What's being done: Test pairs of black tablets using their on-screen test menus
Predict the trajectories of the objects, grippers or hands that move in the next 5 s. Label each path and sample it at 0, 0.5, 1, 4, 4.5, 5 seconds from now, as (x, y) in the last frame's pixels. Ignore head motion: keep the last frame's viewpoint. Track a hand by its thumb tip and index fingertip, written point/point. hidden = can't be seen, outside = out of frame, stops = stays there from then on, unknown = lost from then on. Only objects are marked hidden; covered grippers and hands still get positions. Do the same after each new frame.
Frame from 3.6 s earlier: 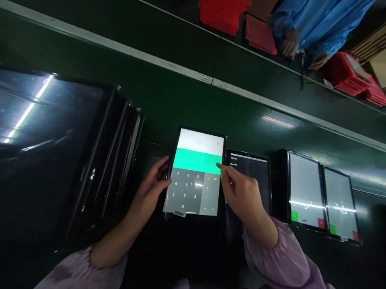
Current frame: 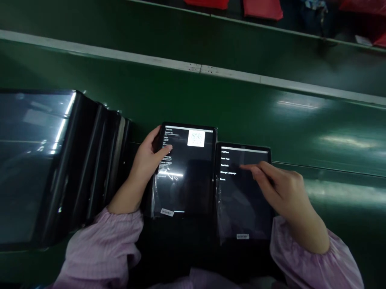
black tablet: (184, 170) (184, 171) (183, 173) (365, 238) stops
black tablet: (27, 167) (27, 167) (27, 167) (68, 150) (203, 168) (233, 174)
black tablet: hidden hidden hidden outside (38, 164) (33, 164)
left hand: (171, 143)/(165, 125) (165, 139)/(165, 124) (165, 132)/(167, 123) outside (1, 187)/outside outside
right hand: (250, 164)/(246, 179) (248, 162)/(242, 175) (247, 173)/(244, 189) (85, 170)/(108, 150) (232, 184)/(227, 170) (258, 194)/(252, 180)

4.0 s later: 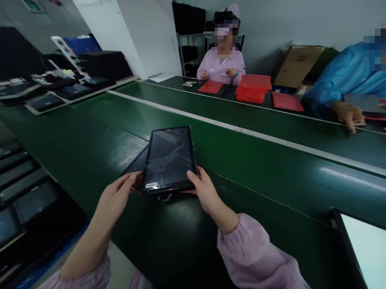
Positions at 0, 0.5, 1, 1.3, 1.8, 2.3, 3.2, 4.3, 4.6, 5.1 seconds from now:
black tablet: (170, 159) (235, 198) (260, 218) (273, 226) (277, 237) (274, 241) (273, 241) (273, 228) stops
black tablet: (136, 163) (157, 161) (159, 160) (180, 174) (214, 197) (212, 199) (213, 197) (222, 196) stops
left hand: (138, 169)/(141, 172) (142, 167)/(127, 174) (142, 166)/(130, 171) (165, 174)/(154, 176) (194, 204)/(189, 192) (239, 178)/(236, 168) (209, 182)/(198, 169) (209, 184)/(208, 169) (215, 188)/(208, 170) (212, 193)/(201, 170)
right hand: (182, 169)/(184, 164) (262, 216)/(255, 208) (288, 243)/(282, 235) (303, 250)/(293, 239) (311, 274)/(311, 257) (296, 223)/(311, 211) (307, 244)/(311, 231) (268, 235)/(259, 230) (329, 245)/(309, 250) (293, 260)/(295, 288)

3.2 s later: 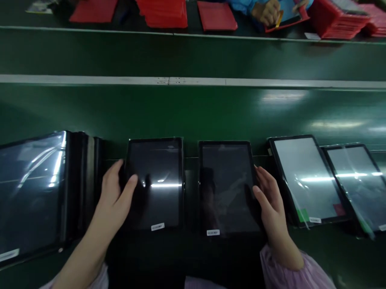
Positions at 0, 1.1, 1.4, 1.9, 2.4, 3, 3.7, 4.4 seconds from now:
black tablet: (229, 189) (224, 183) stops
black tablet: (154, 185) (163, 179) stops
left hand: (137, 172)/(123, 159) (137, 176)/(134, 154) (151, 174)/(138, 154) (147, 184)/(130, 158) (147, 195)/(130, 162) (154, 193)/(127, 164) (156, 211)/(138, 170) (140, 208)/(135, 173)
right hand: (253, 183)/(256, 166) (215, 199)/(207, 197) (267, 185)/(252, 195) (237, 216)/(242, 236) (232, 239)/(233, 255) (236, 239)/(231, 248) (237, 240)/(228, 246) (215, 240)/(221, 262)

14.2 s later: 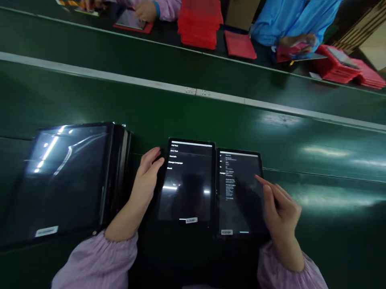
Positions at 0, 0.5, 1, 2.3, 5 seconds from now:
black tablet: (188, 181) (188, 181) (188, 181) (189, 179) (309, 218)
stack of black tablets: (60, 181) (60, 181) (60, 181) (60, 181) (82, 174)
left hand: (163, 156)/(162, 149) (169, 152)/(168, 144) (169, 154)/(169, 143) (173, 148)/(171, 138) (20, 189)/(22, 189)
right hand: (264, 183)/(251, 176) (266, 193)/(252, 194) (241, 195)/(231, 198) (253, 169)/(245, 177) (153, 219)/(146, 194)

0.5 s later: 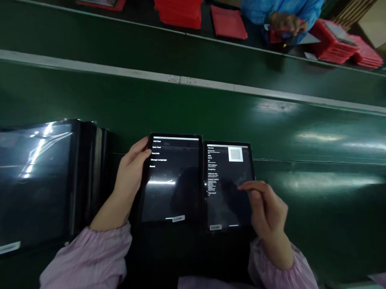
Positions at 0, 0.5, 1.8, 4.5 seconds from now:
black tablet: (173, 178) (172, 178) (172, 176) (294, 217)
stack of black tablets: (33, 186) (33, 186) (33, 186) (54, 179)
left hand: (150, 149)/(149, 139) (150, 150)/(150, 138) (156, 143)/(153, 132) outside
right hand: (254, 186)/(239, 188) (228, 189)/(219, 193) (241, 161)/(233, 169) (133, 222)/(126, 196)

